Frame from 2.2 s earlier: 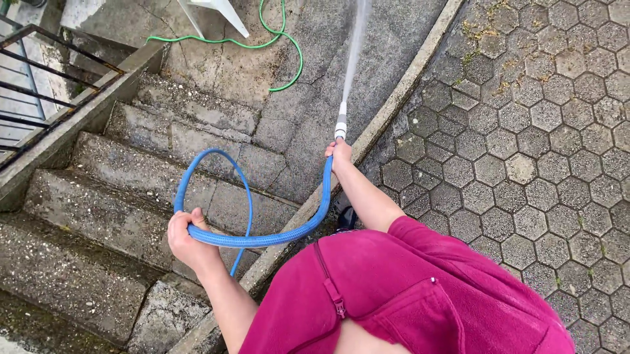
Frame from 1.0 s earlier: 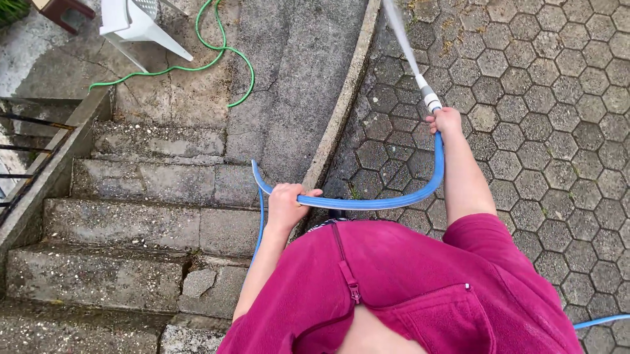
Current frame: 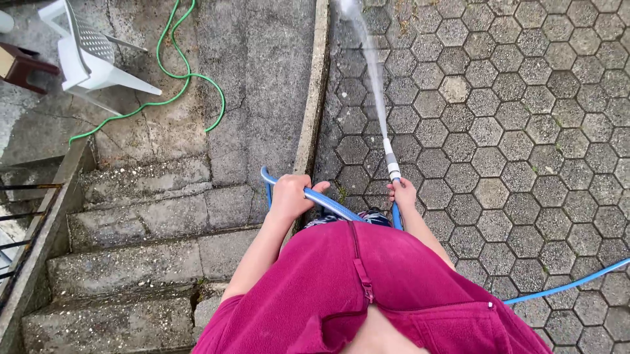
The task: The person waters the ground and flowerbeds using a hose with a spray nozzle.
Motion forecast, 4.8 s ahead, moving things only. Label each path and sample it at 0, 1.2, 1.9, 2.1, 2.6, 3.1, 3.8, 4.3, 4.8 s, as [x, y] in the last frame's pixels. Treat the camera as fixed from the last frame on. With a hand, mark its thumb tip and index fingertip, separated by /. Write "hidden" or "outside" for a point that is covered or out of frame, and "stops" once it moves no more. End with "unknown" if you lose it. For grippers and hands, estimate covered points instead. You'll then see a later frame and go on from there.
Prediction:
blue garden hose with spray nozzle: [338, 208] [452, 161] [431, 88] [422, 71] outside outside outside outside outside
left hand: [327, 186]/[306, 193] [455, 131]/[438, 132] [409, 42]/[393, 56] [395, 23]/[381, 41] outside outside outside outside outside
right hand: [395, 181]/[399, 178] [486, 158]/[491, 153] [460, 77]/[460, 76] [458, 47]/[458, 44] outside outside outside outside outside

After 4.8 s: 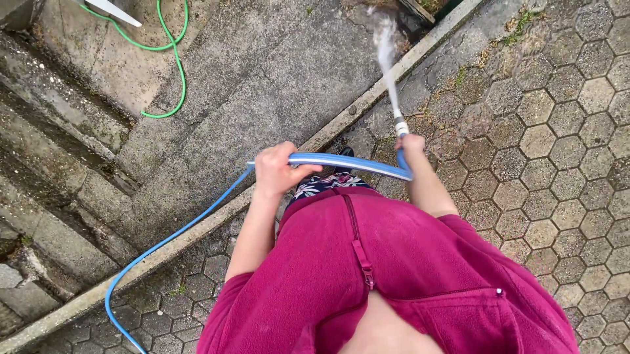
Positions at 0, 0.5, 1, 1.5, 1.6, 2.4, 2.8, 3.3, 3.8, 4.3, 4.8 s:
blue garden hose with spray nozzle: [354, 163] [328, 164] [377, 174] [390, 161] [389, 158] [381, 168] [386, 159] [387, 153] [408, 163] [400, 152] [367, 135]
left hand: [322, 169]/[296, 158] [297, 170]/[269, 161] [330, 181]/[306, 171] [335, 172]/[312, 163] [334, 171]/[311, 161] [326, 177]/[302, 165] [324, 178]/[300, 167] [325, 174]/[301, 166] [352, 173]/[338, 160] [343, 169]/[320, 158] [308, 167]/[284, 163]
right hand: [407, 136]/[404, 138] [388, 126]/[381, 132] [433, 107]/[433, 101] [445, 75]/[445, 68] [445, 70]/[445, 63] [434, 97]/[434, 90] [440, 65]/[440, 58] [434, 53]/[433, 45] [453, 51]/[453, 43] [436, 34]/[433, 28] outside

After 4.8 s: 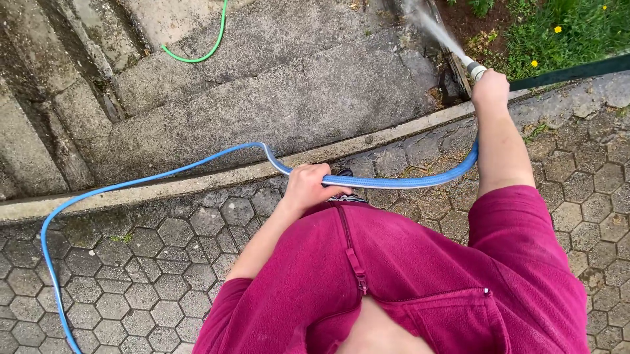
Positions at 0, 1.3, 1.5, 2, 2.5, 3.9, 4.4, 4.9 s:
blue garden hose with spray nozzle: [402, 183] [299, 177] [304, 171] [327, 173] [345, 189] [311, 197] [327, 235] [314, 248]
left hand: [348, 193]/[325, 179] [238, 198]/[222, 190] [249, 194]/[229, 189] [270, 192]/[247, 186] [292, 199]/[266, 188] [252, 207]/[233, 193] [280, 226]/[267, 203] [291, 251]/[283, 224]
right hand: [485, 79]/[484, 82] [343, 39]/[345, 38] [357, 35]/[360, 35] [407, 43]/[409, 43] [421, 74]/[424, 65] [410, 112]/[414, 114] [428, 202]/[431, 200] [365, 239]/[368, 236]

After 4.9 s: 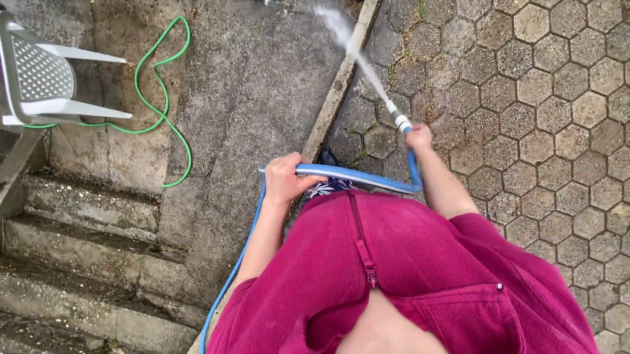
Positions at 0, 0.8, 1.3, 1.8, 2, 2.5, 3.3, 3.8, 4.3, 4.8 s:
blue garden hose with spray nozzle: [362, 177] [295, 171] [282, 154] [343, 177] [412, 199] [378, 218] [357, 177] [355, 169] [359, 185] [361, 202]
left hand: [326, 179]/[301, 169] [267, 181]/[235, 178] [243, 148]/[214, 145] [338, 172]/[318, 149] [417, 222]/[425, 185] [386, 234]/[378, 201] [349, 189]/[329, 161] [342, 172]/[323, 143] [347, 193]/[328, 165] [350, 214]/[330, 186]
right hand: [403, 138]/[403, 135] [342, 113]/[340, 113] [340, 102]/[337, 103] [365, 195]/[361, 203] [366, 209]/[363, 213] [373, 208]/[376, 209] [378, 173]/[381, 175] [384, 158]/[384, 159] [374, 176]/[376, 177] [392, 189]/[394, 188]

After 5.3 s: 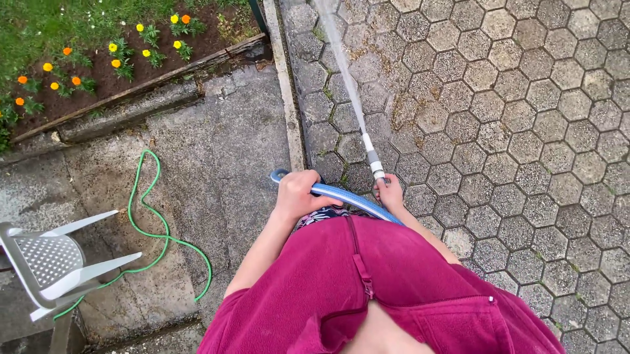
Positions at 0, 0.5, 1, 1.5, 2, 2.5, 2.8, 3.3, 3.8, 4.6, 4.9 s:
blue garden hose with spray nozzle: [354, 200] [362, 217] [406, 255] [420, 277] [405, 215] [383, 188] [378, 205] [354, 158] [352, 183] [320, 150] [336, 174]
left hand: [342, 203]/[316, 186] [364, 224]/[350, 208] [396, 244]/[382, 223] [422, 273]/[414, 248] [395, 204]/[381, 187] [356, 174]/[341, 162] [352, 185]/[339, 173] [308, 136]/[300, 124] [318, 164]/[307, 148] [261, 141]/[252, 132] [289, 162]/[280, 151]
right hand: [379, 180]/[383, 178] [437, 232]/[442, 229] [440, 265]/[445, 261] [459, 292]/[465, 287] [435, 229]/[437, 226] [424, 200]/[420, 201] [420, 223]/[419, 222] [413, 149]/[412, 143] [406, 181]/[408, 176] [385, 116]/[391, 110] [396, 155]/[403, 147]

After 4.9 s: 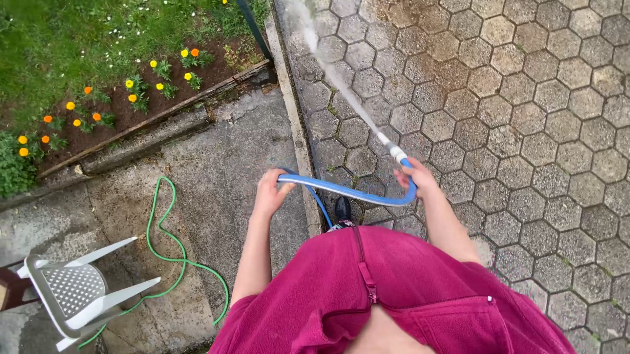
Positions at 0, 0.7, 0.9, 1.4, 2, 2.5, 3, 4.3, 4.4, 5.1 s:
blue garden hose with spray nozzle: [345, 191] [479, 313] [471, 294] [477, 247] [538, 275] [620, 276] outside outside outside outside
left hand: [297, 183]/[288, 173] [465, 296]/[457, 274] [457, 286]/[447, 264] [461, 236]/[448, 220] [534, 252]/[523, 234] outside/[608, 245] outside outside outside outside
right hand: [404, 168]/[409, 159] [530, 316]/[526, 315] [527, 284]/[527, 280] [521, 248]/[521, 243] [579, 279]/[583, 273] outside outside outside outside outside

